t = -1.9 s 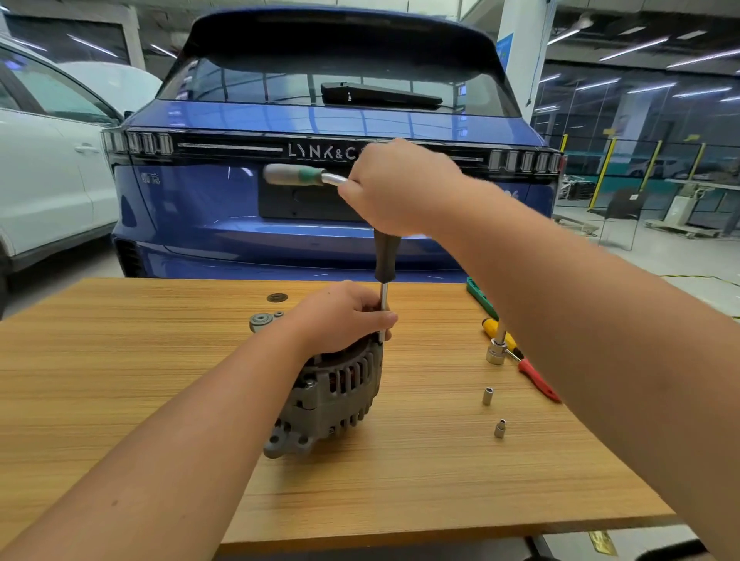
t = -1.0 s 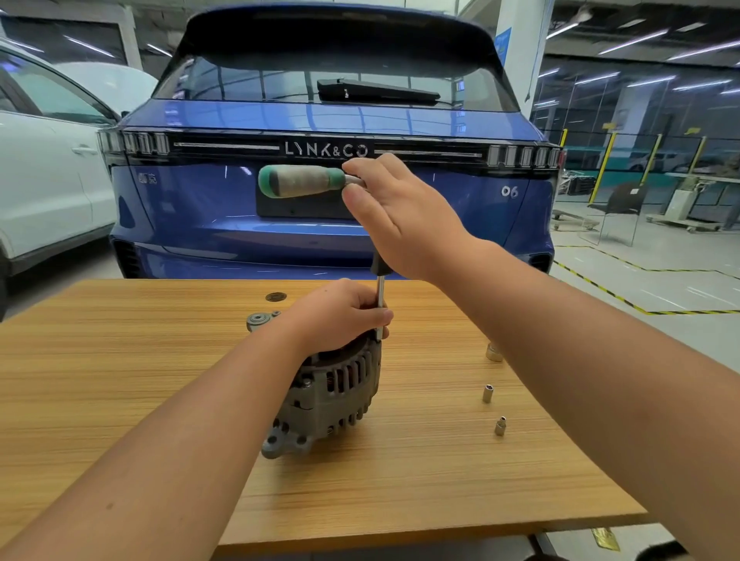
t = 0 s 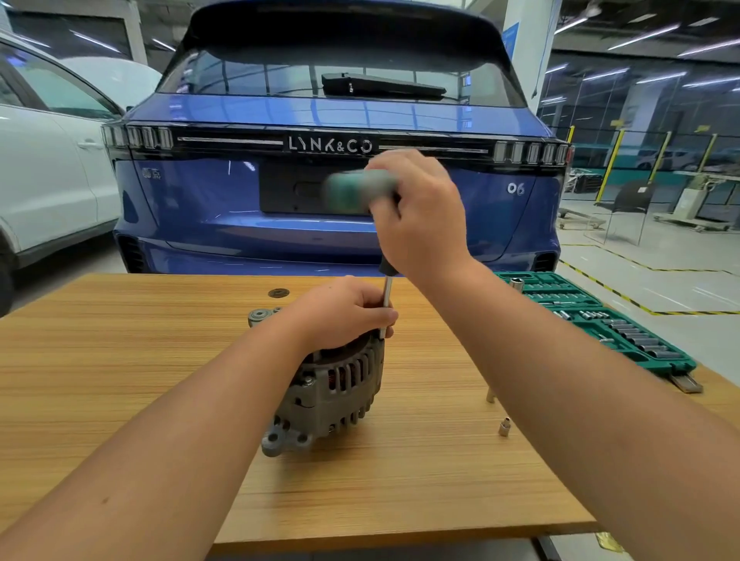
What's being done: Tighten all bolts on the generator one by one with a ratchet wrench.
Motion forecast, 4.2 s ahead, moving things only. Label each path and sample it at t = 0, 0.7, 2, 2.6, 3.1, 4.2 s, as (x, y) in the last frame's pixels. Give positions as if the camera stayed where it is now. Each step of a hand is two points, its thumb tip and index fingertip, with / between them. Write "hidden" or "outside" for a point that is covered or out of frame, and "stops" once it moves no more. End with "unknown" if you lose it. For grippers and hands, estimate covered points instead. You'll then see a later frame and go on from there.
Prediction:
green-handled ratchet wrench with black socket driver: (382, 184) (338, 167) (370, 177) (347, 170) (413, 177) (390, 183)
right hand: (375, 179)/(365, 182) (350, 171)/(373, 200) (369, 185)/(357, 145) (362, 178)/(362, 200) (382, 166)/(373, 157) (379, 164)/(367, 173)

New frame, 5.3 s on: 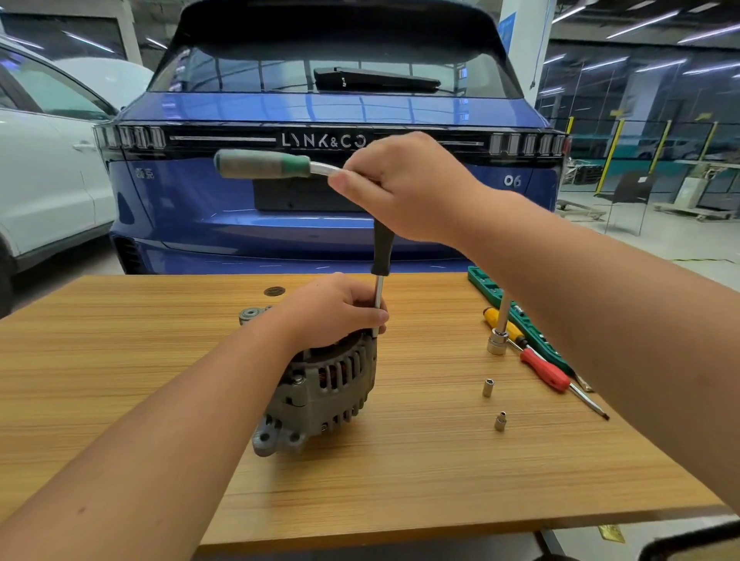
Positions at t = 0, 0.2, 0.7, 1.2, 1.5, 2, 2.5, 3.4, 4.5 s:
green-handled ratchet wrench with black socket driver: (325, 170) (339, 163) (408, 173) (340, 184) (313, 170) (382, 178) (400, 176) (404, 175) (391, 180)
right hand: (335, 171)/(363, 207) (351, 171)/(350, 192) (365, 161)/(362, 154) (351, 180)/(342, 147) (325, 166)/(371, 197) (369, 150)/(357, 163) (370, 182)/(382, 174) (361, 166)/(362, 166) (411, 177)/(359, 152)

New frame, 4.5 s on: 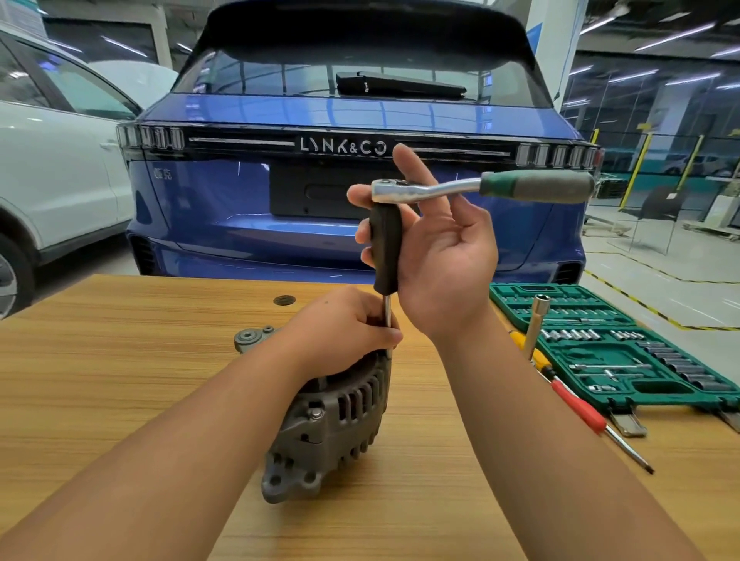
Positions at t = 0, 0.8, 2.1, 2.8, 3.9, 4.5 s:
green-handled ratchet wrench with black socket driver: (416, 192) (427, 194) (385, 184) (420, 189) stops
left hand: (401, 331)/(398, 337) (403, 328)/(395, 321) (407, 330)/(407, 338) (403, 326)/(401, 334) stops
right hand: (440, 190)/(382, 159) (382, 209)/(380, 161) (396, 184)/(392, 203) (426, 185)/(389, 163) (423, 174)/(394, 175) (391, 207)/(389, 158)

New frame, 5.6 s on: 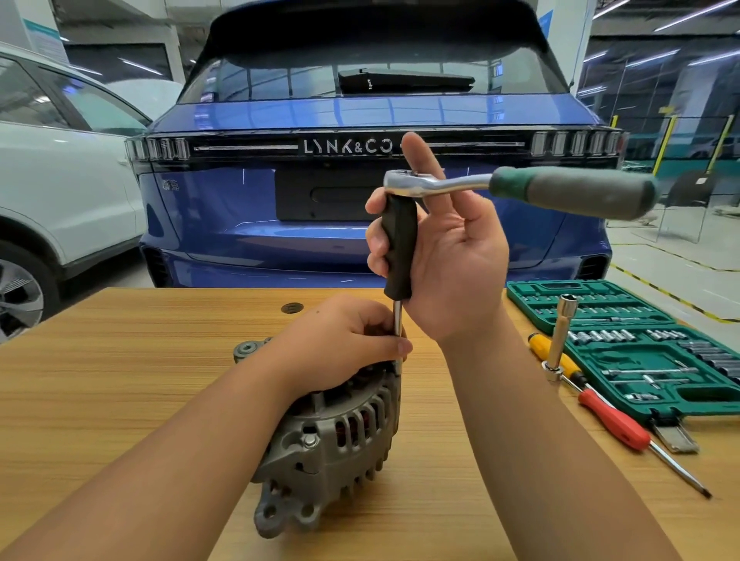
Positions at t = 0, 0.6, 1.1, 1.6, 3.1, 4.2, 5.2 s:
green-handled ratchet wrench with black socket driver: (431, 185) (446, 181) (397, 177) (428, 177) (395, 175) (434, 179) (446, 186)
right hand: (441, 182)/(388, 149) (390, 203)/(398, 151) (405, 170)/(393, 191) (387, 207)/(386, 177) (409, 171)/(403, 184) (398, 184)/(395, 199) (410, 205)/(387, 202)

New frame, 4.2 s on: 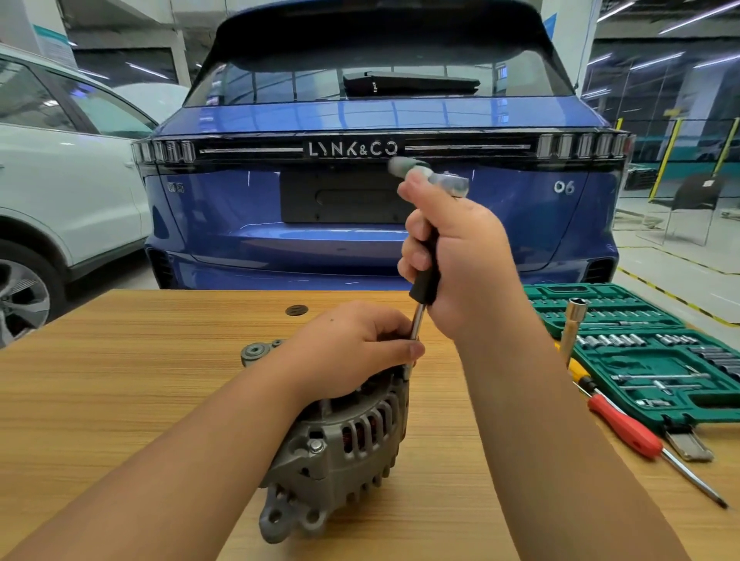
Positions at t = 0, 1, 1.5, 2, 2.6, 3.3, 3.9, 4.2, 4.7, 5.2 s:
green-handled ratchet wrench with black socket driver: (443, 183) (455, 190) (457, 188) (439, 180) (442, 189) (452, 190) (458, 185) (453, 190) (437, 182) (454, 190)
right hand: (406, 188)/(403, 203) (418, 209)/(395, 206) (483, 170)/(387, 180) (416, 202)/(403, 182) (451, 160)/(402, 173) (402, 207)/(397, 155) (414, 192)/(404, 186) (400, 206)/(400, 153) (407, 187)/(405, 207) (419, 203)/(402, 153)

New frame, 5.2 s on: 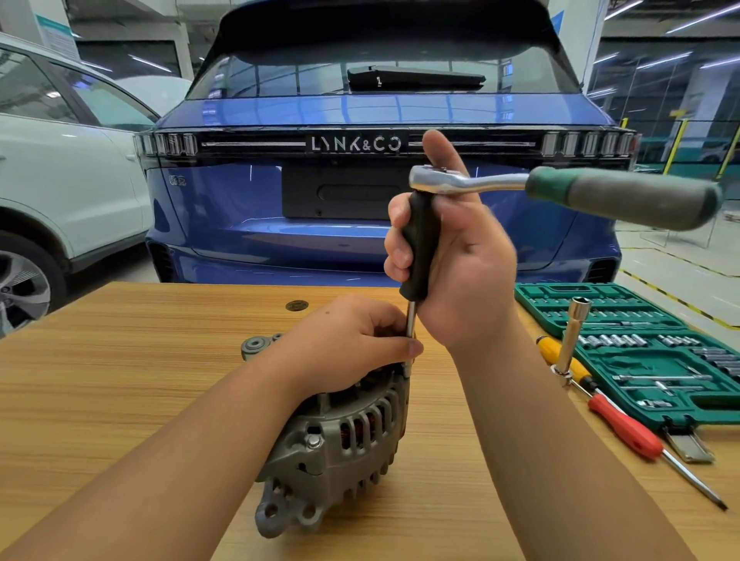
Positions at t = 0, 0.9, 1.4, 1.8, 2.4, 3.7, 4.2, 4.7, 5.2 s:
green-handled ratchet wrench with black socket driver: (459, 183) (461, 183) (456, 183) (471, 182) (409, 174) (459, 179) (438, 179) (456, 182) (435, 173)
right hand: (423, 196)/(406, 145) (404, 198)/(406, 146) (470, 165)/(394, 169) (415, 190)/(415, 152) (416, 176)/(411, 201) (405, 194)/(414, 146) (438, 165)/(407, 191) (400, 198)/(409, 148) (442, 169)/(413, 199)

